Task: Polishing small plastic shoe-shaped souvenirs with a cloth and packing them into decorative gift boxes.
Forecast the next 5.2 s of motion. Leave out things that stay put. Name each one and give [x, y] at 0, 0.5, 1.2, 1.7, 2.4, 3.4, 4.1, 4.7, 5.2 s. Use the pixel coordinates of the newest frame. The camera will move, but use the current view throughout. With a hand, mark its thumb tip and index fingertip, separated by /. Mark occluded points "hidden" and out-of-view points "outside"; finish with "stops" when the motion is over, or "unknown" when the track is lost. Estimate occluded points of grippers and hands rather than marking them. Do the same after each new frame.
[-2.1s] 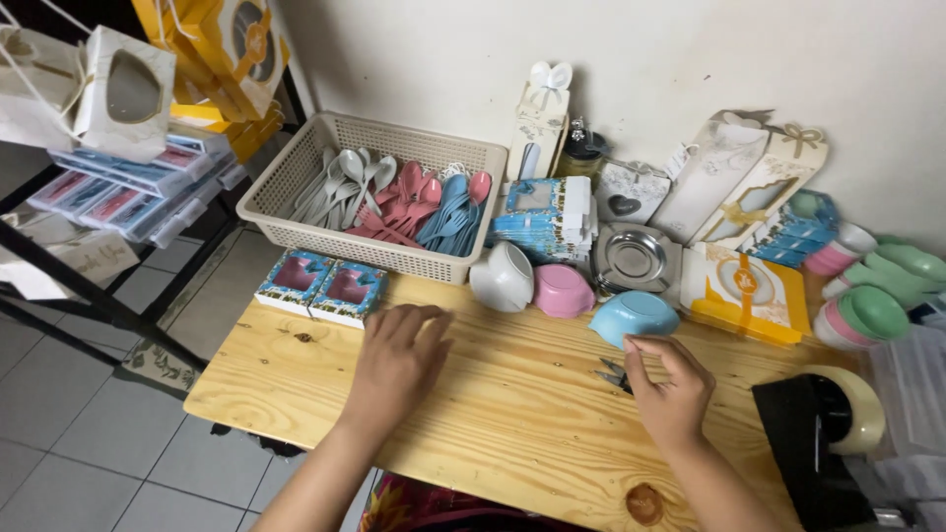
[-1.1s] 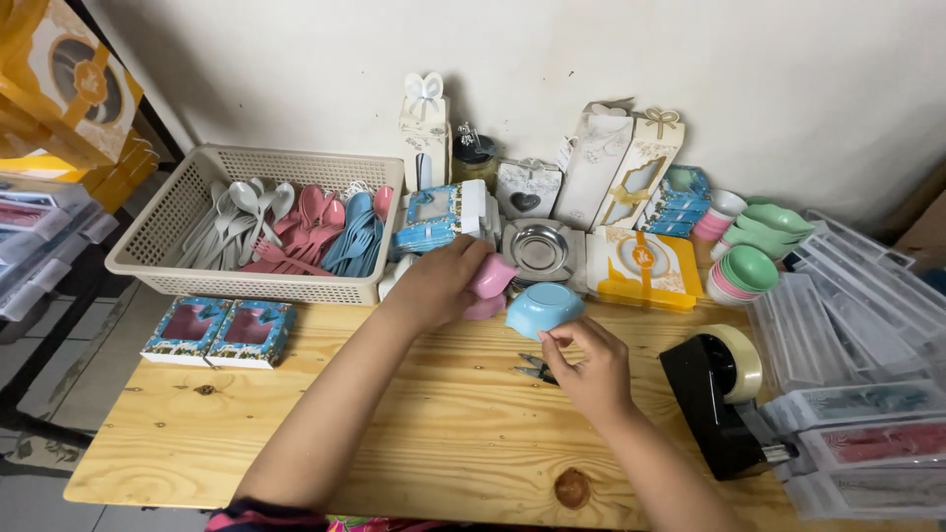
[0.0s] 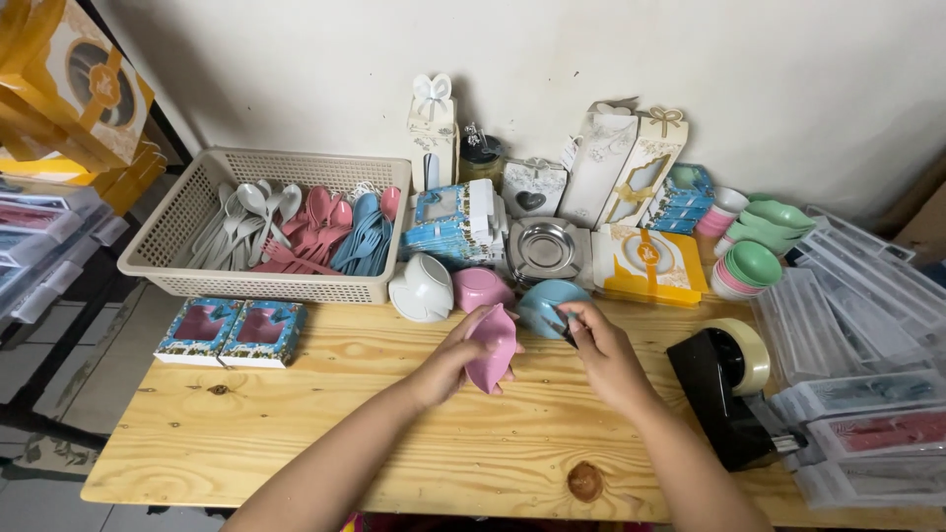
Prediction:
pink leaf-shaped plastic dish: [492, 349] [505, 362] [506, 368] [506, 368] [506, 366] [502, 389] [497, 384] stops
small black thread snips: [563, 327] [539, 351] [536, 353] [538, 356] [536, 356] [549, 368] [550, 366] [548, 366] [572, 363]
left hand: [495, 347]/[505, 307] [521, 391]/[532, 329] [515, 391]/[532, 336] [516, 388]/[531, 336] [516, 390]/[530, 336] [523, 383]/[538, 378] stops
right hand: [577, 322]/[561, 305] [533, 356]/[530, 326] [539, 360]/[528, 337] [536, 364]/[529, 336] [532, 361]/[529, 332] [546, 378]/[531, 342] [546, 372]/[529, 349] [544, 365]/[523, 352] [536, 396]/[536, 352]

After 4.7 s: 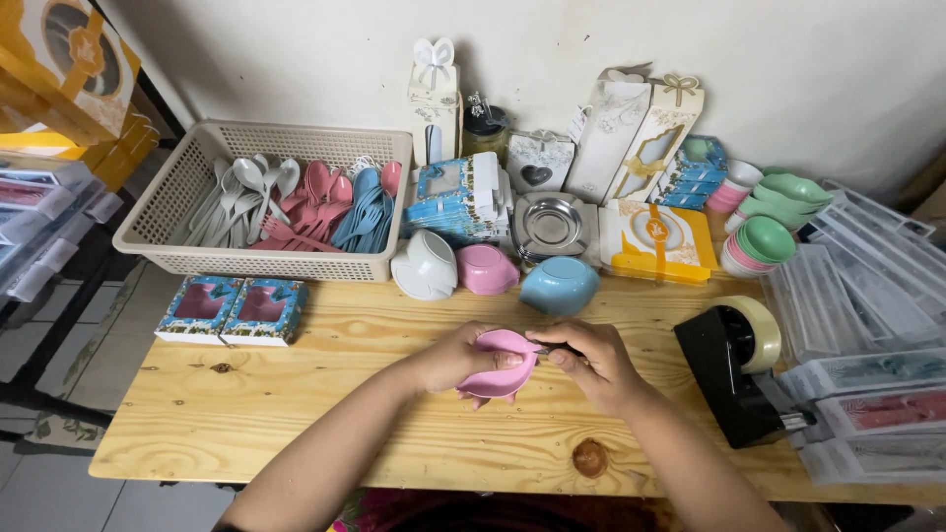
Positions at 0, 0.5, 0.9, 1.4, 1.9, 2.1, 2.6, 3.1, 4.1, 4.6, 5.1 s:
pink leaf-shaped plastic dish: [500, 365] [501, 364] [506, 361] [512, 349] [517, 336] [518, 348] [520, 329] [485, 316] [499, 323] stops
small black thread snips: [554, 347] [578, 344] [584, 330] [591, 315] [590, 318] [566, 333] [578, 326] [540, 331] [529, 321] stops
left hand: [524, 362]/[536, 358] [526, 361]/[539, 357] [526, 355]/[540, 346] [520, 340]/[531, 321] [519, 337]/[527, 308] [509, 323]/[527, 327] [482, 293]/[499, 309] [479, 301]/[499, 283] [506, 317]/[519, 298] stops
right hand: [550, 346]/[528, 333] [541, 377]/[541, 333] [577, 307]/[565, 332] [576, 300]/[572, 310] [558, 312]/[565, 303] [546, 327]/[539, 325] [566, 323]/[563, 321] [533, 336]/[530, 309] [534, 330]/[539, 327] stops

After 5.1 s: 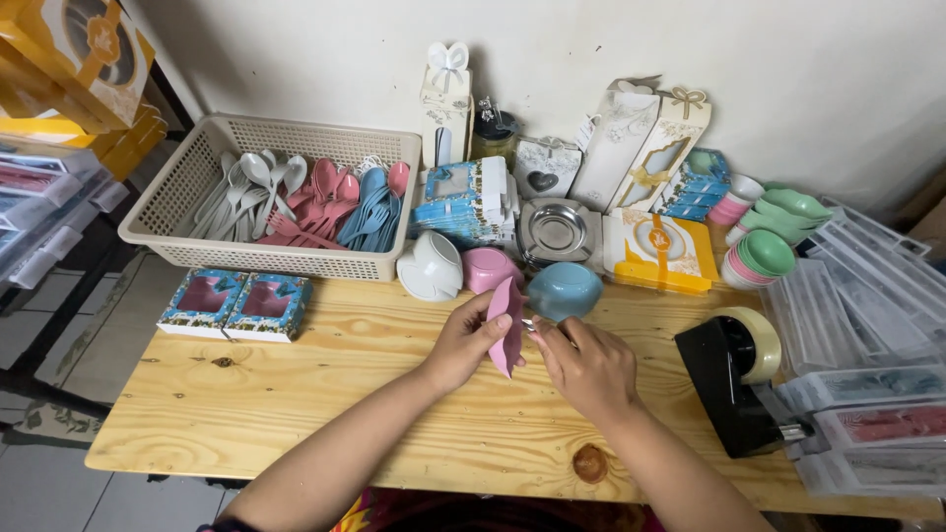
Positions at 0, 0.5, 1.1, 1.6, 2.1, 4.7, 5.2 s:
pink leaf-shaped plastic dish: [506, 325] [513, 330] [512, 329] [510, 339] [509, 332] [518, 339] [515, 341]
small black thread snips: [534, 325] [537, 328] [540, 328] [537, 335] [539, 334] [553, 331] [552, 334]
right hand: [539, 334]/[544, 333] [546, 334]/[546, 336] [550, 333]/[553, 334] [545, 340]/[557, 348] [544, 337]/[544, 335] [540, 325]/[544, 326] [536, 333]/[539, 327]

